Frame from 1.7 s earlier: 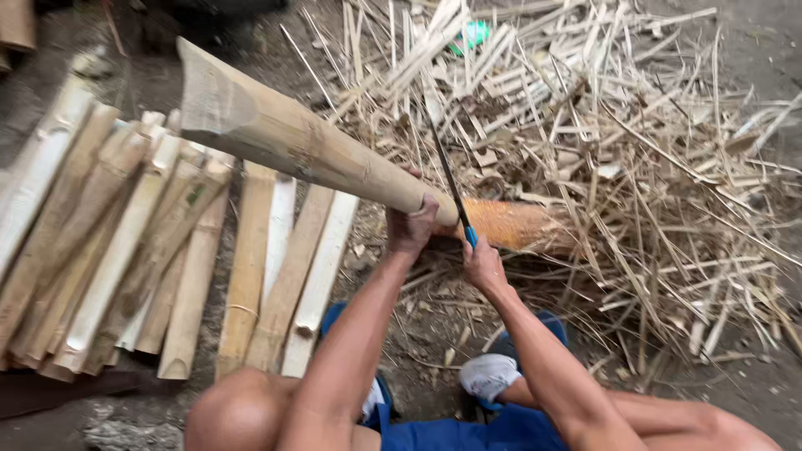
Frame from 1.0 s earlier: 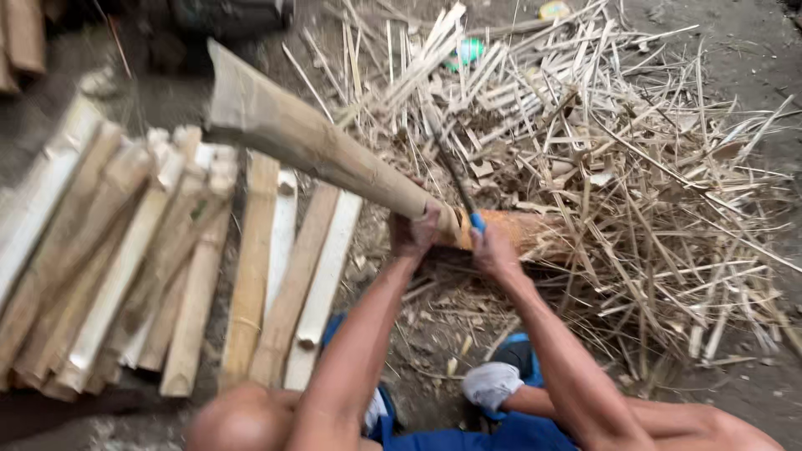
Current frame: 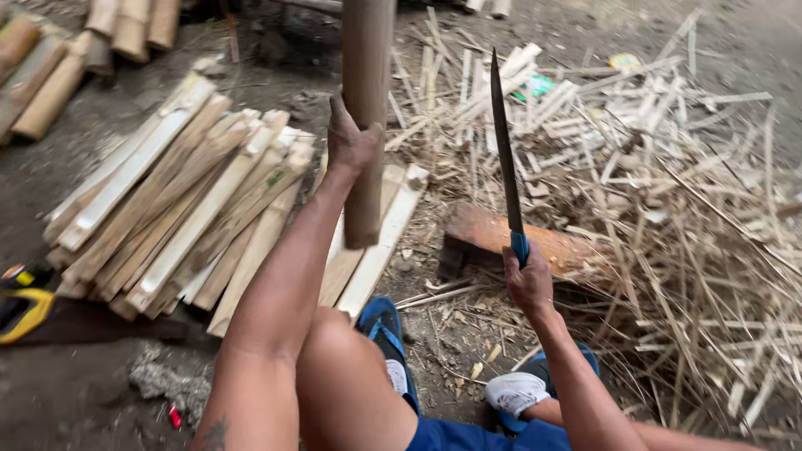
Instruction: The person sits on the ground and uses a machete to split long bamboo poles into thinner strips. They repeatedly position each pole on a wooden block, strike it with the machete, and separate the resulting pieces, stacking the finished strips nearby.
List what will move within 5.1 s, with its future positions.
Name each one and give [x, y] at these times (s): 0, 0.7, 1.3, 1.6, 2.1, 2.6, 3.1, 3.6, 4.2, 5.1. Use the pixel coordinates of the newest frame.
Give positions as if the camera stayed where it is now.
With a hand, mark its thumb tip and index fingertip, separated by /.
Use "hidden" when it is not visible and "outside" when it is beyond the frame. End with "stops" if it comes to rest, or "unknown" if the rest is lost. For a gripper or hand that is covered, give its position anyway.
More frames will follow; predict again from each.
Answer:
machete with blue handle: [508, 169] [320, 233] [283, 206] [316, 226] [363, 217] [448, 161] [584, 205] [649, 139] [570, 225] [540, 225]
tan split bamboo slat: [365, 100] [322, 248] [164, 172] stops
pale brown split bamboo slat: [357, 244] [357, 244] [357, 244] [357, 244] [349, 242] [331, 129] [551, 162] [593, 165] [590, 167] [568, 160]
left hand: [377, 123]/[344, 89] [301, 293]/[266, 262] [253, 263]/[218, 245] [309, 273]/[298, 264] [352, 299]/[326, 276] [384, 184]/[346, 166] [631, 119]/[578, 49] [674, 102]/[644, 43] [645, 118]/[620, 62] [615, 101]/[593, 45]
right hand: [506, 248]/[516, 249] [372, 270]/[385, 261] [332, 243]/[347, 238] [358, 260]/[373, 258] [400, 258]/[412, 253] [467, 251]/[473, 249] [574, 295]/[586, 285] [628, 288]/[630, 275] [576, 264]/[575, 263] [538, 255]/[552, 250]

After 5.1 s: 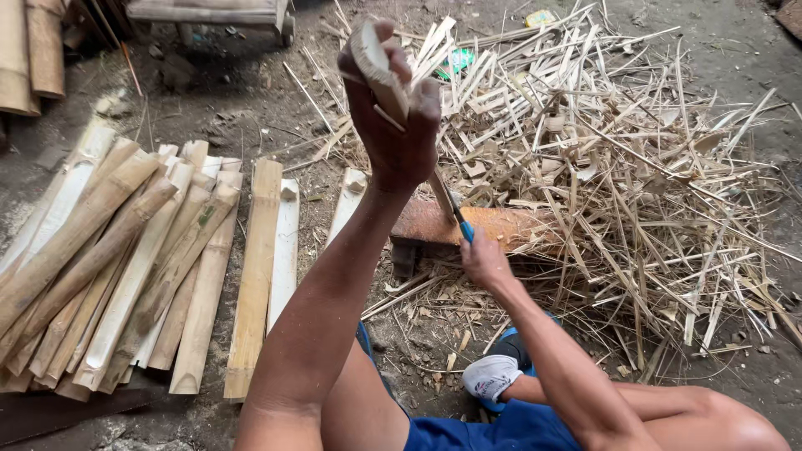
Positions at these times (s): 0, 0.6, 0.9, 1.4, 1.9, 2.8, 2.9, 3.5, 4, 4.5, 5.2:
machete with blue handle: [451, 203] [454, 217] [452, 201] [434, 114] [431, 100] [439, 183] [434, 172] [470, 228] [472, 176] [453, 168] [462, 181]
pale brown split bamboo slat: [416, 138] [424, 141] [417, 140] [412, 149] [404, 147] [408, 137] [401, 125] [390, 129] [428, 149] [402, 154] [409, 162]
left hand: [430, 75]/[388, 26] [444, 94]/[401, 39] [427, 104]/[391, 49] [405, 114]/[386, 53] [412, 118]/[384, 57] [394, 108]/[365, 55] [391, 109]/[356, 55] [372, 72]/[330, 17] [389, 70]/[423, 66] [349, 81]/[386, 76] [349, 82]/[381, 75]
right hand: [455, 231]/[468, 224] [460, 248]/[474, 247] [465, 254]/[477, 249] [468, 230]/[471, 215] [452, 214]/[457, 206] [455, 234]/[466, 224] [453, 226]/[461, 217] [479, 274]/[489, 265] [507, 254]/[489, 260] [478, 246]/[474, 260] [484, 240]/[479, 257]

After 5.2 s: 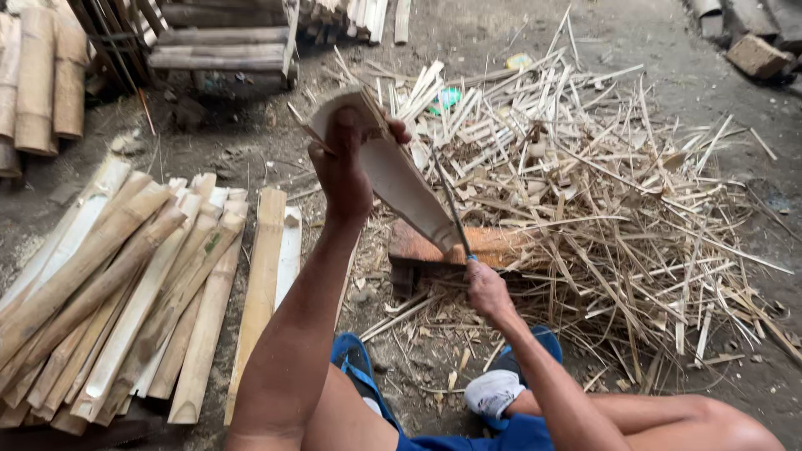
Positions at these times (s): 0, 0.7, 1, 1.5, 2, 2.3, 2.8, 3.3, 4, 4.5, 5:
machete with blue handle: [452, 207] [472, 251] [467, 236] [425, 143] [426, 161] [465, 233] [462, 236] [471, 239] [437, 210] [439, 221] [475, 222]
pale brown split bamboo slat: [399, 178] [399, 177] [410, 165] [405, 156] [399, 153] [398, 161] [399, 160] [355, 164] [331, 169] [331, 167] [328, 163]
left hand: [347, 114]/[375, 109] [345, 112]/[367, 108] [411, 128]/[359, 89] [406, 121]/[359, 106] [402, 118]/[351, 102] [399, 122]/[350, 103] [398, 139]/[356, 110] [403, 186]/[393, 169] [411, 211]/[394, 189] stops
right hand: [475, 262]/[472, 279] [477, 286]/[480, 299] [481, 276]/[478, 299] [451, 248]/[447, 264] [455, 263]/[453, 275] [473, 263]/[474, 284] [474, 275]/[474, 300] [479, 295]/[487, 295] [450, 258]/[463, 253] [457, 254]/[466, 249] [465, 238]/[471, 235]

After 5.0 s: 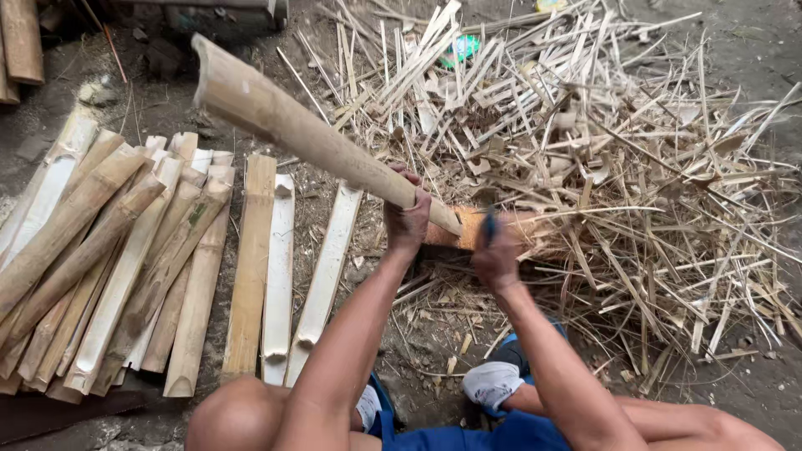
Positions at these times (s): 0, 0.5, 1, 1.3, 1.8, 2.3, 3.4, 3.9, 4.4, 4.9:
machete with blue handle: [490, 213] [545, 132] [480, 229] [487, 247] [483, 259] [461, 216] [420, 162] [438, 197] [517, 113] [505, 98]
pale brown split bamboo slat: [328, 148] [333, 159] [345, 136] [410, 115] [376, 96] [400, 190] [393, 176] [394, 172] [389, 161] [397, 161]
left hand: [425, 199]/[405, 175] [423, 206]/[405, 180] [404, 177]/[371, 161] [362, 146]/[372, 125] [409, 146]/[410, 127] [399, 141]/[381, 116] [405, 147]/[391, 97] [393, 132]/[374, 91] [397, 117]/[381, 118] [402, 132]/[381, 121]
right hand: [478, 231]/[484, 227] [483, 234]/[492, 231] [487, 288]/[497, 290] [493, 303]/[502, 307] [487, 308]/[493, 318] [480, 288]/[486, 272] [444, 260]/[452, 247] [450, 260]/[456, 255] [487, 233]/[492, 219] [496, 214]/[498, 207]

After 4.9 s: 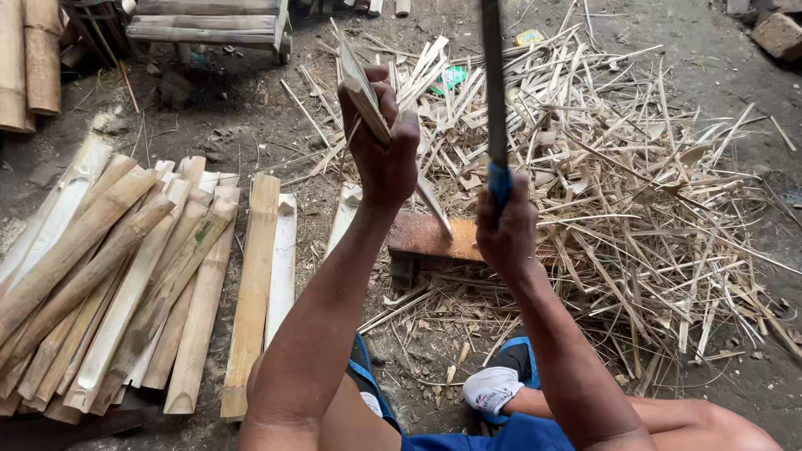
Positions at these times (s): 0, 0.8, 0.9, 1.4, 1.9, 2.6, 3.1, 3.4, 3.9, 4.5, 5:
machete with blue handle: [495, 100] [466, 217] [471, 223] [442, 147] [448, 157] [461, 202] [469, 219] [452, 162] [483, 251] [480, 243] [573, 127]
pale brown split bamboo slat: [401, 148] [400, 159] [401, 164] [413, 156] [411, 162] [424, 156] [425, 155] [415, 143] [387, 136] [369, 170] [345, 171]
left hand: [406, 121]/[387, 112] [406, 129]/[389, 120] [402, 127]/[386, 107] [393, 100]/[411, 95] [390, 109]/[413, 107] [447, 145]/[401, 93] [453, 134]/[409, 94] [437, 121]/[375, 83] [423, 165]/[421, 162] [424, 205]/[397, 165] [425, 210]/[410, 188]
right hand: [490, 205]/[491, 201] [468, 265]/[481, 265] [476, 279]/[486, 278] [469, 264]/[460, 266] [484, 267]/[480, 282] [480, 263]/[472, 280] [488, 258]/[485, 283] [463, 251]/[459, 265] [490, 292]/[486, 308] [485, 297]/[493, 291] [491, 229]/[501, 221]

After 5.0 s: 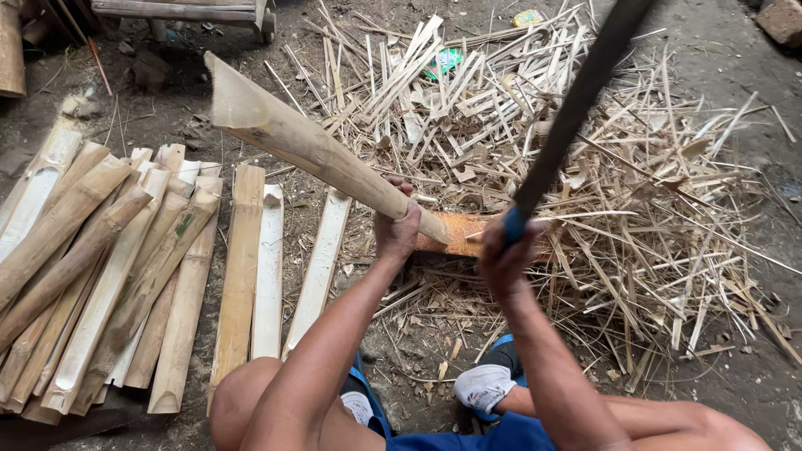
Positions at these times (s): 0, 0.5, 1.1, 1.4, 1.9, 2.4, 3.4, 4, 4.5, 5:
machete with blue handle: [570, 119] [556, 98] [585, 117] [447, 191] [452, 209] [426, 207] [189, 261] [236, 272] [257, 236] [348, 182]
pale brown split bamboo slat: [332, 163] [334, 168] [336, 172] [337, 185] [332, 165] [284, 127] [66, 258] [59, 248] stops
yellowish split bamboo slat: [236, 282] [236, 282] [236, 282] [236, 282] [236, 282] [236, 282] [236, 282] [236, 282] [162, 286] [87, 211]
left hand: [416, 204]/[401, 180] [416, 205]/[400, 182] [417, 206]/[402, 186] [414, 206]/[403, 190] [416, 208]/[400, 191] [287, 161]/[235, 131] [95, 303]/[9, 293] [240, 331]/[213, 322] [238, 320]/[232, 337] [176, 223]/[205, 198]
right hand: [483, 223]/[494, 216] [504, 205]/[508, 195] [491, 217]/[498, 212] [471, 250]/[478, 242] [467, 268]/[479, 268] [447, 269]/[458, 269] [264, 289]/[278, 275] [292, 295]/[307, 287] [316, 280]/[326, 272] [393, 262]/[395, 255]

